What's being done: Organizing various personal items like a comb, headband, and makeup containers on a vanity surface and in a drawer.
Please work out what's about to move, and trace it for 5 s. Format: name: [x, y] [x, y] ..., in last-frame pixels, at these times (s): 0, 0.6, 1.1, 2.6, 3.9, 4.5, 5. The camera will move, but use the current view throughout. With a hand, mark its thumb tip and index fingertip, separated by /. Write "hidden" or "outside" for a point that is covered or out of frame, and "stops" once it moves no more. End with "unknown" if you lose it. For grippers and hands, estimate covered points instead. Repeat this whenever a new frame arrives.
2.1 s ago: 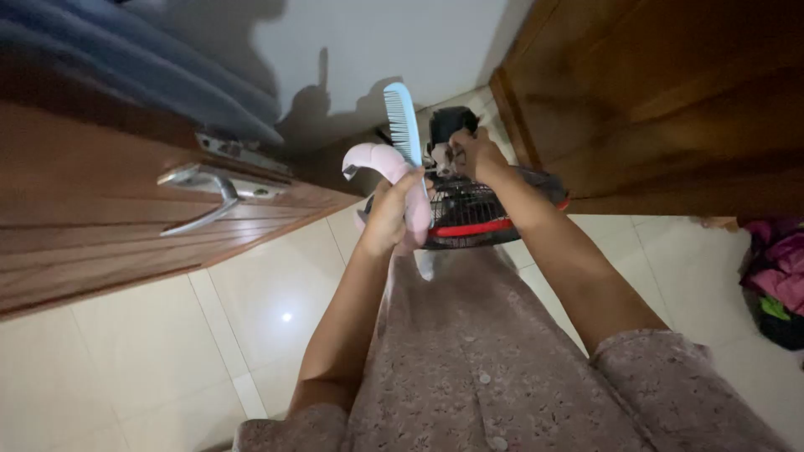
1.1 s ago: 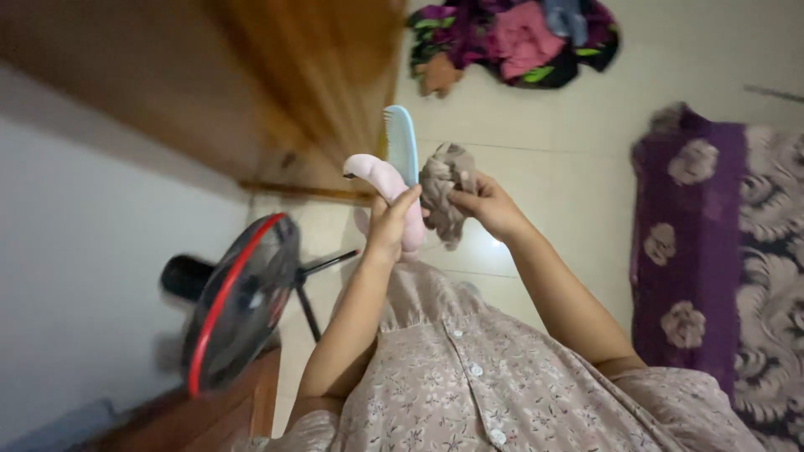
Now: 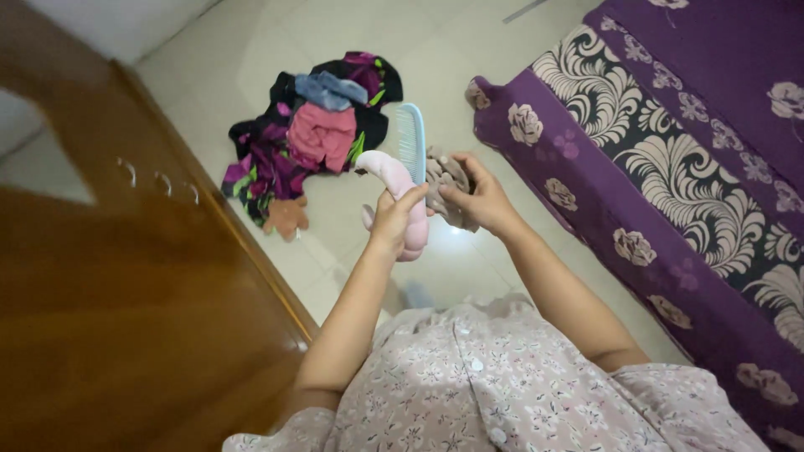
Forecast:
light blue comb: [412, 148] [459, 10] outside outside outside outside outside
pink padded headband: [397, 182] [441, 35] outside outside outside outside outside
taupe fabric scrunchie: [448, 188] [478, 47] outside outside outside outside outside
metal ruler: [525, 10] [525, 10] [525, 10] [525, 10] [539, 13] outside outside
left hand: [422, 185]/[421, 184] [462, 41]/[459, 46] outside outside outside outside outside
right hand: [444, 187]/[447, 158] [478, 43]/[477, 24] outside outside [522, 28]/[531, 27] [521, 16]/[521, 17] outside

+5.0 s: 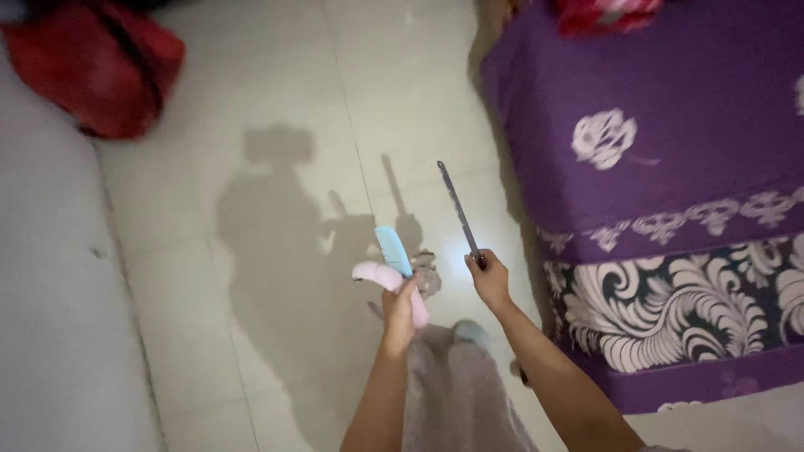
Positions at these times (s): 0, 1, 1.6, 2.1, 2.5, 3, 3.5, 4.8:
light blue comb: [394, 252] outside outside outside outside outside outside hidden
pink padded headband: [387, 279] outside outside outside outside outside outside hidden
taupe fabric scrunchie: [426, 274] outside outside outside outside outside outside hidden
metal ruler: [460, 211] outside outside outside outside stops
left hand: [417, 274]/[413, 270] outside outside outside outside outside outside unknown
right hand: [466, 255]/[473, 257] [631, 10]/outside outside outside outside outside outside unknown

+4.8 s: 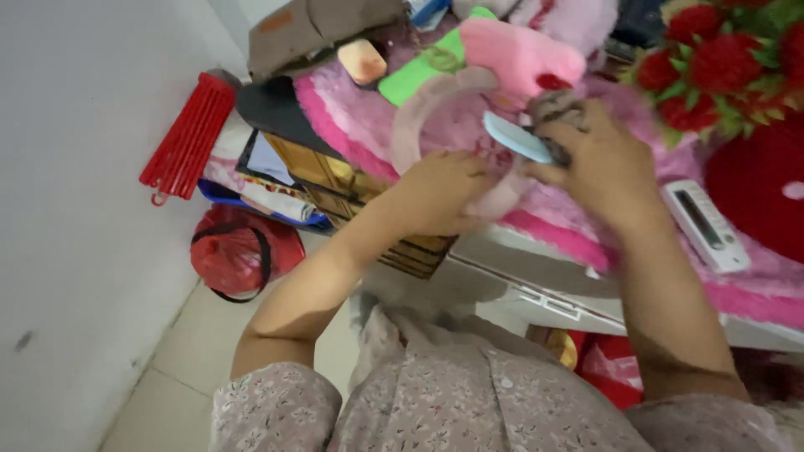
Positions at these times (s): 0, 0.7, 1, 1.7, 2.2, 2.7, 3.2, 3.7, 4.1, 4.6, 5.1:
light blue comb: [521, 141] [549, 141] stops
pink padded headband: [446, 126] [442, 146] stops
taupe fabric scrunchie: [557, 116] [483, 83] [386, 54] [322, 81] [353, 95] stops
small dark packet: [557, 153] [529, 150] [516, 148] stops
brown zippered pouch: [320, 31] [320, 31] [324, 23] [321, 18] [343, 74] [388, 228] [423, 404] [450, 425] [489, 348] [495, 247] [612, 243]
left hand: [473, 225]/[494, 178] [306, 91]/[308, 74] [252, 91]/[266, 38] [241, 32]/[236, 16] [221, 80]/[203, 58] [295, 155]/[320, 142] [431, 358]/[428, 357] [479, 401]/[457, 389] [520, 303]/[501, 301] [489, 122]/[472, 155] [532, 80]/[544, 101]
right hand: [526, 178]/[540, 129] [457, 132]/[462, 102] [377, 107]/[374, 82] [340, 120]/[316, 88] [319, 50]/outside [397, 262]/[420, 237] [426, 379]/[439, 370] [454, 422]/[465, 425] [491, 382]/[503, 381] [533, 361]/[540, 351] [676, 348]/[701, 338]

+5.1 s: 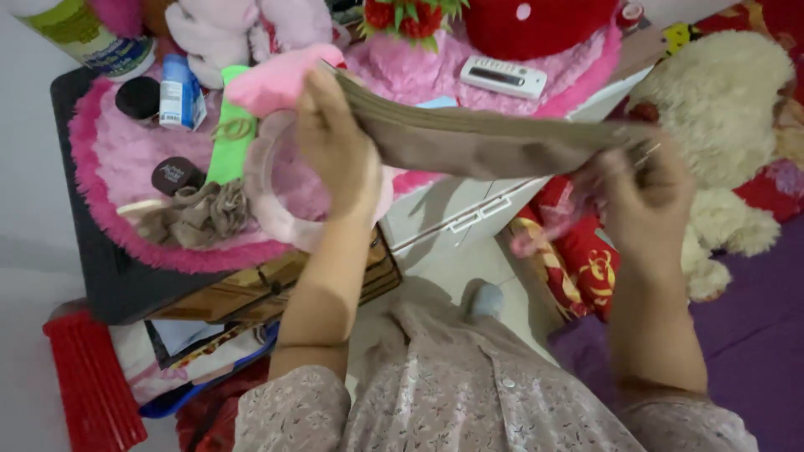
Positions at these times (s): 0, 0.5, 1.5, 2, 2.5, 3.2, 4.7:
brown zippered pouch: [484, 141] [625, 5] outside hidden hidden outside hidden
left hand: [321, 87]/[344, 93] [653, 156]/[619, 134] outside outside outside outside outside
right hand: [582, 166]/[588, 146] [659, 26]/outside outside unknown

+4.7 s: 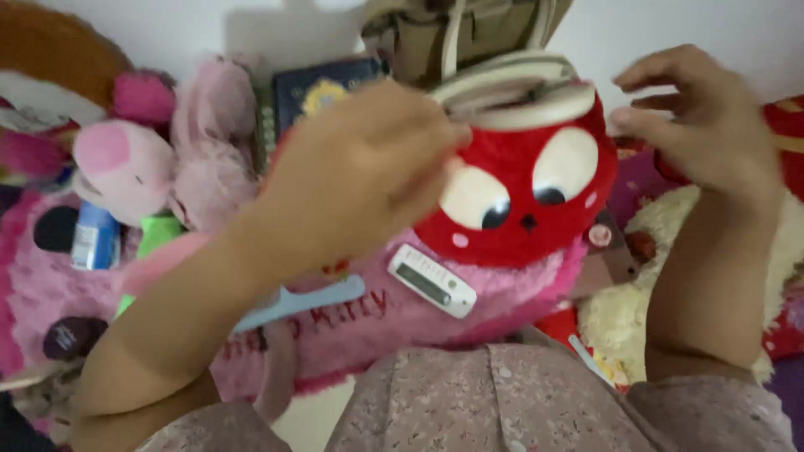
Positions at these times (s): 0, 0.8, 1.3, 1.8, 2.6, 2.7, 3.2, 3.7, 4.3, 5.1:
light blue comb: [295, 301] [295, 301] [295, 301] [295, 301] [295, 301] [295, 301] [295, 301] [228, 319] [220, 399] outside
pink padded headband: [274, 370] [274, 370] [274, 370] [274, 370] [274, 370] [274, 370] [274, 370] [274, 370] [170, 441] outside
red plush face cushion: [528, 182] [532, 138] [492, 140] [493, 131] [513, 120] [513, 120] [513, 120] [513, 120] hidden hidden
white remote control: [431, 281] [431, 281] [431, 281] [431, 281] [438, 270] [434, 271] [395, 262] [411, 274] [411, 274] hidden
small red jar: [599, 236] [599, 236] [599, 236] [613, 219] [517, 244] [517, 244] [517, 244] hidden hidden hidden
black drawer with golden-brown front: hidden hidden hidden hidden [151, 427] [151, 427] [151, 427] [151, 427] [151, 427] [206, 388]
right hand: [615, 110]/[630, 73] [566, 142]/[595, 87] [587, 193]/[610, 156] [594, 236]/[601, 205] [452, 307]/[453, 268] [444, 305]/[443, 268] [373, 319]/[370, 294] [276, 328]/[264, 308] [282, 401]/[230, 380] outside

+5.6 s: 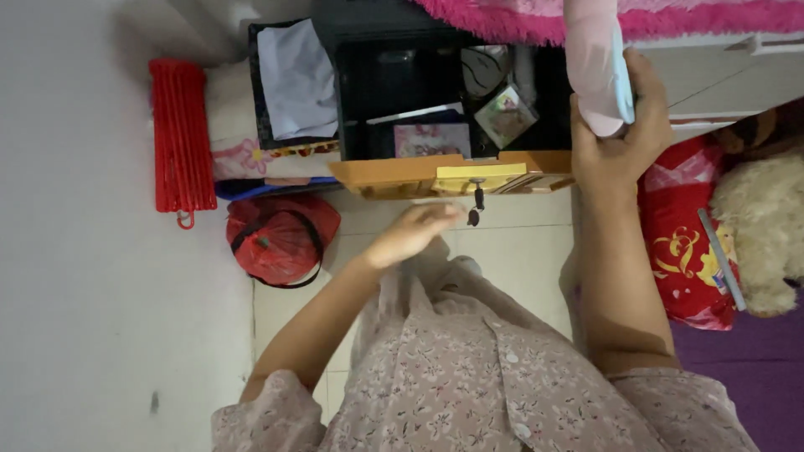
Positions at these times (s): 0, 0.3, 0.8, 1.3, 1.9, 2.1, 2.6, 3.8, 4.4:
light blue comb: [623, 78] [696, 74] [752, 143] [482, 202] [539, 115] [551, 69] hidden [530, 55] [530, 55]
pink padded headband: [594, 63] [641, 71] [645, 99] [460, 129] [458, 145] [470, 133] [495, 112] [525, 100] [517, 101]
black drawer with golden-brown front: [459, 169] [466, 173] [473, 232] [478, 247] stops
blue and white flat box: [417, 116] [417, 116] [417, 116] [417, 116] [417, 116] [417, 116] [417, 116] [448, 164] [453, 165]
left hand: [452, 215]/[461, 211] [442, 183]/[442, 148] [444, 248]/[440, 219] [428, 155]/[438, 147] [460, 134]/[450, 96] [477, 124]/[460, 79] [499, 121]/[488, 62] [431, 198]/[429, 184] [416, 200]/[436, 175]
right hand: [582, 96]/[635, 59] [605, 102]/[651, 88] [632, 155]/[691, 120] [509, 210]/[496, 161] [559, 152]/[549, 125] [557, 123]/[557, 101] [528, 137]/[544, 111] [545, 158]/[547, 115] [547, 165]/[542, 121]

